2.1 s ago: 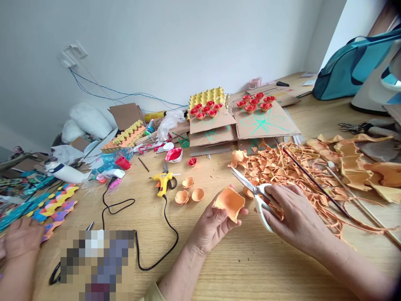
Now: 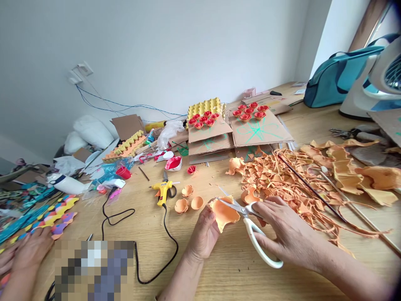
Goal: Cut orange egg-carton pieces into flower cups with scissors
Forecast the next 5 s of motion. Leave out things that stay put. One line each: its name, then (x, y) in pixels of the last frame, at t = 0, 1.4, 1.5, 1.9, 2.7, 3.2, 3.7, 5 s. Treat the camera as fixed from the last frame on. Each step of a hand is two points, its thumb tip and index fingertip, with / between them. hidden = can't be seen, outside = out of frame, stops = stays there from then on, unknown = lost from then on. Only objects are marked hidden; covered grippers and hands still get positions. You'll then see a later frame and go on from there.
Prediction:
left hand: (216, 210)/(222, 202) (215, 212)/(220, 203) (216, 211)/(221, 203) (214, 210)/(218, 201) (210, 210)/(214, 201) (211, 210)/(215, 200) (215, 212)/(220, 204) (228, 218)/(221, 197)
right hand: (253, 230)/(261, 230) (253, 230)/(263, 233) (253, 231)/(260, 230) (251, 232)/(250, 220) (251, 233)/(262, 235) (251, 233)/(262, 233) (252, 233)/(260, 230) (251, 226)/(260, 230)

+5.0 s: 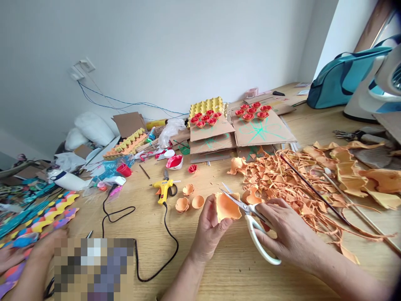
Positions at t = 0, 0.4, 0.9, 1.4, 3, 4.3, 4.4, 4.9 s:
white-handled scissors: (249, 212) (248, 212) (249, 212) (249, 213) (249, 217) (250, 217) (250, 218) (250, 220)
orange egg-carton cup: (227, 207) (227, 208) (225, 208) (226, 210) hidden (222, 213) (225, 216) (222, 214)
right hand: (253, 227)/(262, 230) (253, 230)/(260, 227) (253, 230)/(262, 231) (253, 229)/(263, 233) (255, 233)/(265, 236) (253, 234)/(261, 235) (253, 233)/(258, 230) (254, 236)/(264, 240)

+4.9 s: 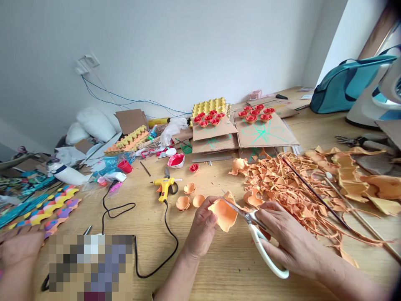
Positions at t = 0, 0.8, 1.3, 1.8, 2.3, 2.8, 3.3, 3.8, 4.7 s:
left hand: (216, 215)/(222, 204) (216, 214)/(224, 206) (212, 213)/(221, 206) (236, 224)/(226, 208) (229, 220)/(224, 202) (227, 219)/(223, 204) (227, 222)/(224, 204) (222, 224)/(221, 205) (223, 222)/(225, 203)
right hand: (255, 236)/(265, 240) (254, 236)/(264, 238) (252, 237)/(265, 243) (252, 232)/(261, 235) (251, 233)/(261, 239) (251, 233)/(254, 234) (254, 232)/(257, 233) (255, 235)/(260, 235) (256, 235)/(268, 241)

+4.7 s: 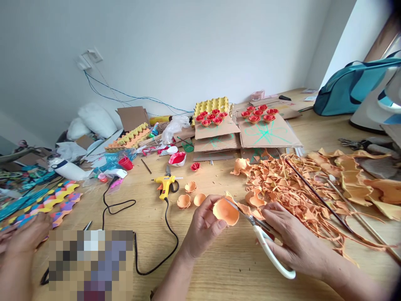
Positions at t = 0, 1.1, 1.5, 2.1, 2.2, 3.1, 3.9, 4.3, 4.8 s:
orange egg-carton cup: (226, 212) (225, 211) (227, 213) (225, 203) (224, 203) (225, 204) (225, 206) (225, 205) (227, 209)

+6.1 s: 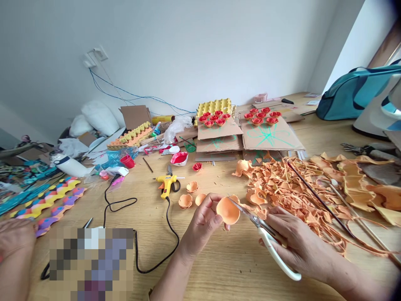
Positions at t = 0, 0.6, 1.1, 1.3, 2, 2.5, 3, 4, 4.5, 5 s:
white-handled scissors: (260, 226) (259, 225) (257, 225) (258, 225) (259, 221) (260, 215) (259, 215) (257, 217) stops
orange egg-carton cup: (228, 210) (231, 215) (232, 219) (232, 219) (227, 214) (224, 202) (225, 206) (236, 218) stops
left hand: (223, 217)/(227, 205) (226, 220)/(229, 210) (226, 218)/(231, 214) (227, 219)/(232, 215) (220, 207)/(230, 210) (228, 212)/(226, 194) (238, 218)/(229, 197) (245, 230)/(242, 209) (243, 231)/(242, 208) (242, 233)/(243, 213)
right hand: (261, 235)/(276, 247) (260, 235)/(273, 244) (259, 235)/(270, 243) (259, 237)/(271, 245) (260, 231)/(268, 239) (260, 224)/(272, 235) (260, 223)/(270, 235) (263, 232)/(263, 225) (262, 234)/(263, 222) (262, 233)/(272, 233)

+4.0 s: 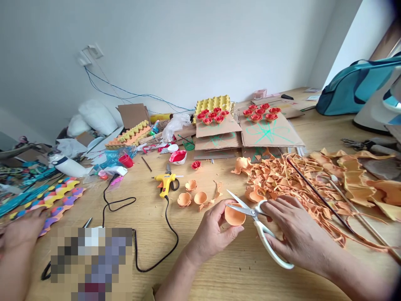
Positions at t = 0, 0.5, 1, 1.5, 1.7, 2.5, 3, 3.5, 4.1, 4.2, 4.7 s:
orange egg-carton cup: (234, 216) (234, 215) (234, 216) (232, 213) (235, 215) (232, 214) (233, 218) (232, 219) (228, 215) (228, 213) (227, 209)
left hand: (244, 228)/(241, 206) (241, 229)/(240, 206) (240, 230)/(242, 211) (239, 226)/(239, 207) (241, 227)/(243, 209) (241, 229)/(238, 203) (243, 230)/(243, 215) (242, 232)/(244, 213) (242, 229)/(232, 209) (241, 227)/(233, 207) (240, 221)/(232, 201)
right hand: (262, 229)/(262, 222) (261, 231)/(262, 220) (261, 230)/(271, 230) (261, 230)/(272, 230) (261, 229)/(266, 225) (260, 230)/(272, 234) (262, 232)/(267, 230) (261, 235)/(273, 238) (261, 226)/(271, 232) (261, 227)/(271, 234) (260, 228)/(271, 237)

